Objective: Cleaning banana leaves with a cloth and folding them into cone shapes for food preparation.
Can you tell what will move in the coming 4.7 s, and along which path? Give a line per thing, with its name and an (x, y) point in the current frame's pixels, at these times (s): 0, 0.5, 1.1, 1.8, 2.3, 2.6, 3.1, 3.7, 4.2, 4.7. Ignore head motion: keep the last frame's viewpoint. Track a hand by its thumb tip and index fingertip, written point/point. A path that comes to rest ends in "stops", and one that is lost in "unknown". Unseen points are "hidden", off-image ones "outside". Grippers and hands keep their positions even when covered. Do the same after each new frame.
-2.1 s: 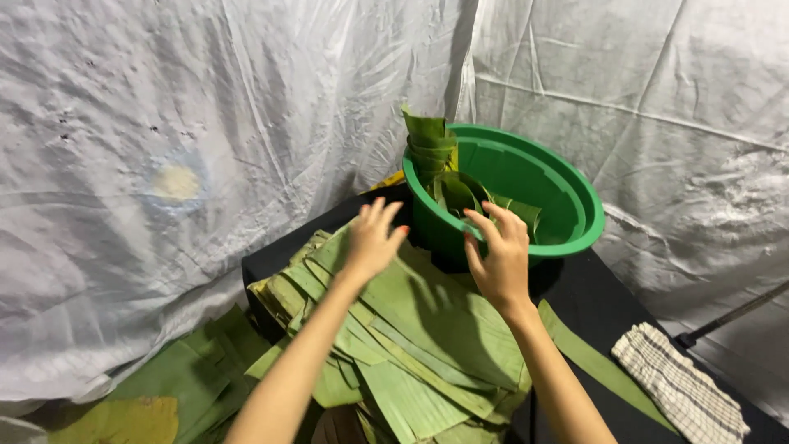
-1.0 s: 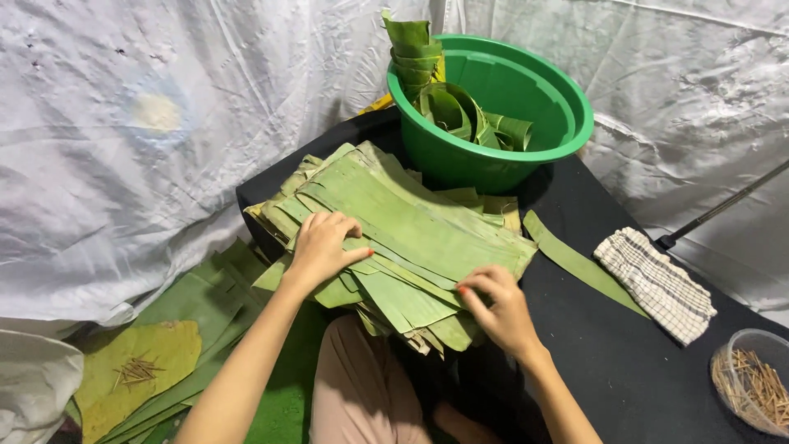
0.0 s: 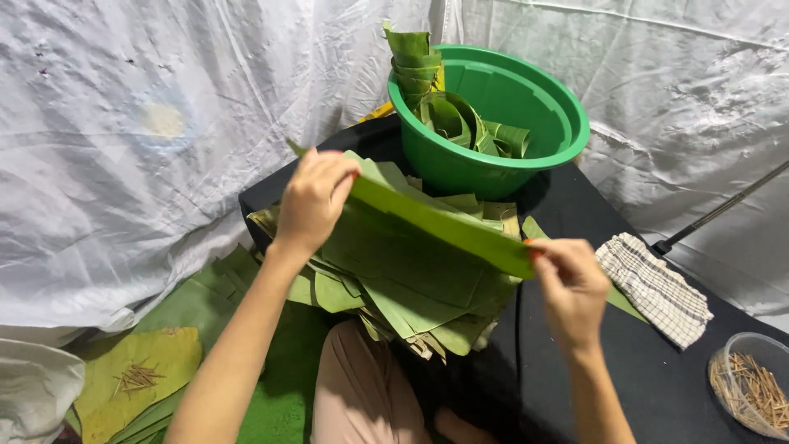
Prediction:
wide banana leaf sheet: (419, 212) (443, 167) (411, 233) (415, 235) (583, 336) (603, 392) (598, 393) (590, 384) (584, 376) (586, 378)
checkered cloth: (656, 289) (656, 289) (656, 289) (656, 289) (656, 289) (656, 289) (656, 289) (656, 289) (646, 284) (723, 289)
left hand: (352, 173)/(359, 168) (339, 147)/(345, 142) (329, 199)/(308, 185) (331, 187)/(329, 186) (493, 256)/(498, 245) (516, 310)/(525, 300) (542, 342)/(556, 310) (532, 326)/(537, 310) (526, 320)/(537, 299) (524, 316)/(526, 281)
right hand: (536, 256)/(529, 248) (550, 249)/(552, 247) (513, 267)/(518, 274) (512, 262)/(514, 256) (703, 401)/(706, 391) outside outside outside/(706, 443) (613, 306)/(636, 277) (737, 336)/(746, 317)

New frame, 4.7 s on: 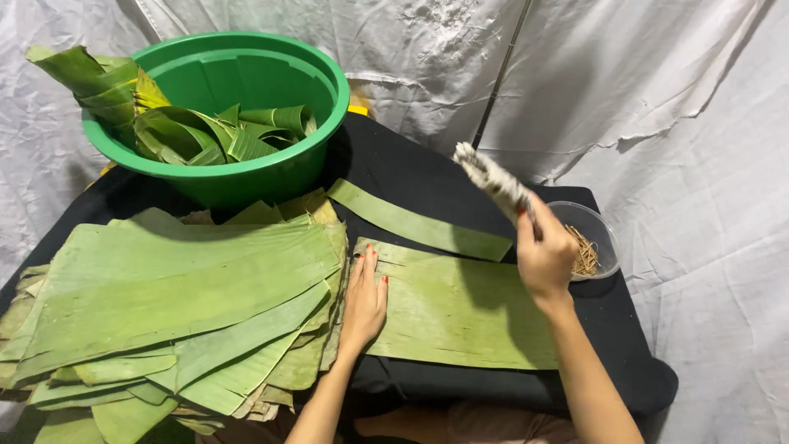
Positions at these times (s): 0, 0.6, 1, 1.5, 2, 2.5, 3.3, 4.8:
wide banana leaf sheet: (450, 308) (488, 312) (448, 304) (509, 314) (517, 316) (451, 303) (450, 309) (465, 315)
checkered cloth: (496, 183) (430, 284) (534, 290) (445, 291) (456, 301) (517, 284) (488, 224) (456, 212)
narrow banana leaf strip: (417, 227) (417, 227) (417, 227) (367, 208) (379, 184) stops
left hand: (382, 282)/(369, 249) (386, 274)/(364, 246) (391, 274)/(364, 246) (395, 276)/(366, 246) (397, 280)/(371, 251) (396, 277)/(370, 250) (394, 281)/(370, 252) (380, 297)/(358, 263)
right hand: (525, 213)/(523, 195) (389, 308)/(388, 283) (500, 296)/(504, 271) (409, 304)/(408, 276) (410, 318)/(412, 285) (481, 293)/(483, 269) (508, 249)/(502, 227) (554, 317)/(580, 297)

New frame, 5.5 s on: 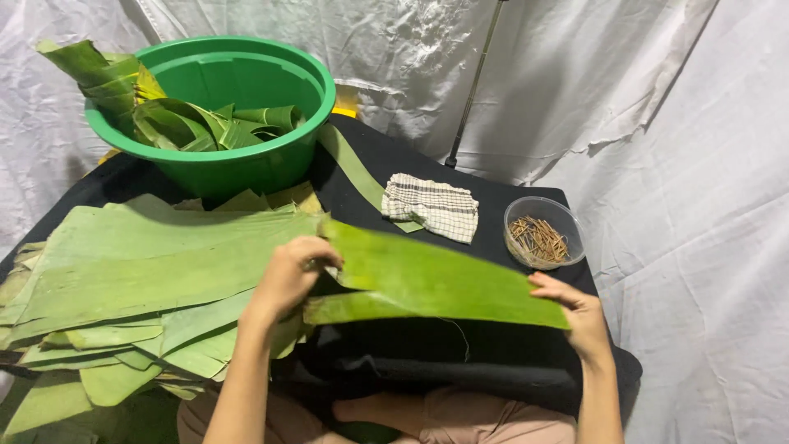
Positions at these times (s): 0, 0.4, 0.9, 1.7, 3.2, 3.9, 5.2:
wide banana leaf sheet: (432, 281) (419, 291) (418, 290) (454, 291) (381, 298) (416, 291) (459, 237)
checkered cloth: (430, 206) (430, 206) (424, 197) (387, 270) (410, 271) (363, 187) (406, 191)
left hand: (319, 268)/(338, 267) (342, 282)/(345, 282) (367, 284)/(353, 254) (344, 291)/(341, 247) (352, 285)/(348, 256) (355, 285)/(351, 258) (375, 248)/(320, 201)
right hand: (536, 305)/(533, 294) (544, 305)/(517, 306) (420, 232)/(433, 197) (357, 301)/(364, 272) (385, 288)/(402, 260) (406, 213)/(404, 187) (574, 264)/(586, 267)

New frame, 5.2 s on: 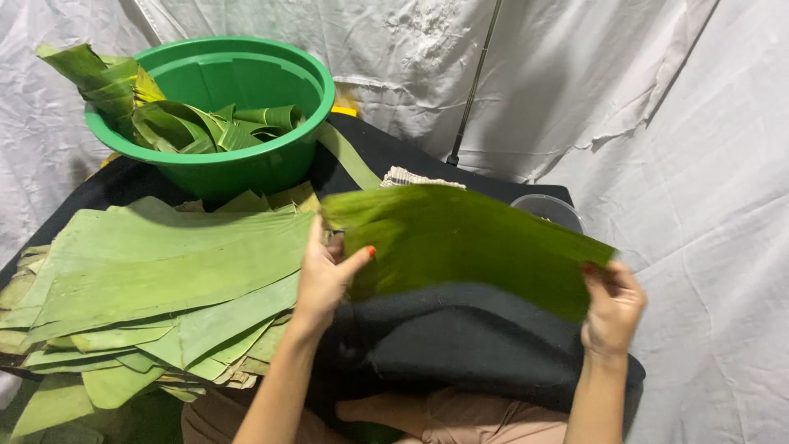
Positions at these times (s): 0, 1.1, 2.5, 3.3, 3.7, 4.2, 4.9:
wide banana leaf sheet: (462, 241) (435, 293) (440, 263) (433, 275) (423, 271) (431, 250) (412, 241)
left hand: (378, 254)/(324, 208) (365, 267)/(345, 282) (375, 274)/(409, 256) (409, 267)/(427, 261) (420, 278)/(428, 278) (398, 249)/(405, 245) (396, 238)/(401, 242)
right hand: (580, 266)/(592, 269) (504, 310)/(493, 285) (441, 322)/(439, 288) (424, 330)/(431, 292) (417, 331)/(424, 289) (428, 302)/(432, 293) (412, 283)/(419, 265)

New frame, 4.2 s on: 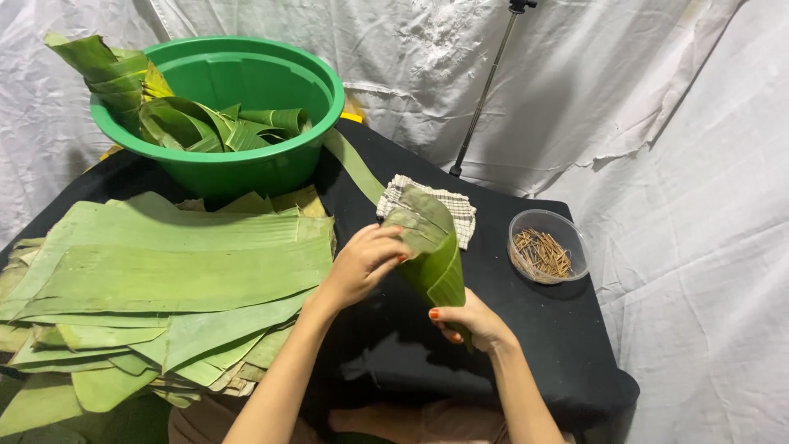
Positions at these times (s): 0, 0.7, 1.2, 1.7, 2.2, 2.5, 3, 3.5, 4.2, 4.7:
wide banana leaf sheet: (435, 259) (415, 247) (421, 245) (410, 243) (405, 237) (449, 212) (516, 217) (510, 208) (502, 206) (497, 204)
left hand: (402, 257)/(410, 252) (399, 245)/(404, 248) (413, 258)/(406, 259) (409, 255)/(404, 246) (399, 250)/(395, 240) (448, 228)/(442, 216) (519, 229)/(512, 220) (509, 223)/(502, 216) (505, 220)/(496, 216) (501, 222)/(493, 215)
right hand: (430, 312)/(434, 302) (414, 291)/(421, 273) (421, 288)/(429, 277) (437, 272)/(437, 250) (453, 259)/(451, 249) (503, 248)/(501, 236) (565, 252)/(563, 240) (540, 257)/(530, 257) (532, 250)/(532, 246) (532, 250)/(531, 242)

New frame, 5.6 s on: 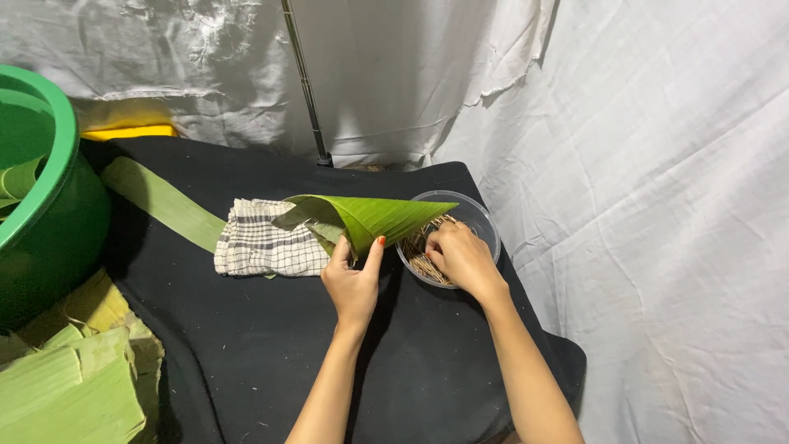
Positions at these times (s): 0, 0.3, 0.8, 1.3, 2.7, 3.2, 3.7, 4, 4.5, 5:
wide banana leaf sheet: (372, 218) (372, 219) (271, 321) (255, 366) (256, 362) (255, 367) (254, 365) (257, 360) (259, 360) (253, 352)
small wooden pin: hidden hidden (321, 334) (273, 372) (271, 360) (267, 364) (264, 373) (267, 371) (275, 360) hidden
left hand: (382, 239)/(368, 229) (383, 239)/(370, 230) (274, 350)/(262, 356) (257, 389)/(239, 399) (258, 392)/(249, 397) (256, 389)/(246, 402) (259, 389)/(246, 402) (262, 386)/(253, 396) (258, 388)/(249, 400) (255, 386)/(248, 391)
right hand: (433, 255)/(434, 257) (452, 246)/(438, 239) (328, 345)/(325, 329) (276, 383)/(283, 375) (278, 358)/(272, 359) (267, 364)/(266, 369) (265, 374)/(263, 377) (272, 372)/(268, 373) (276, 362)/(276, 361) (286, 360)/(285, 335)

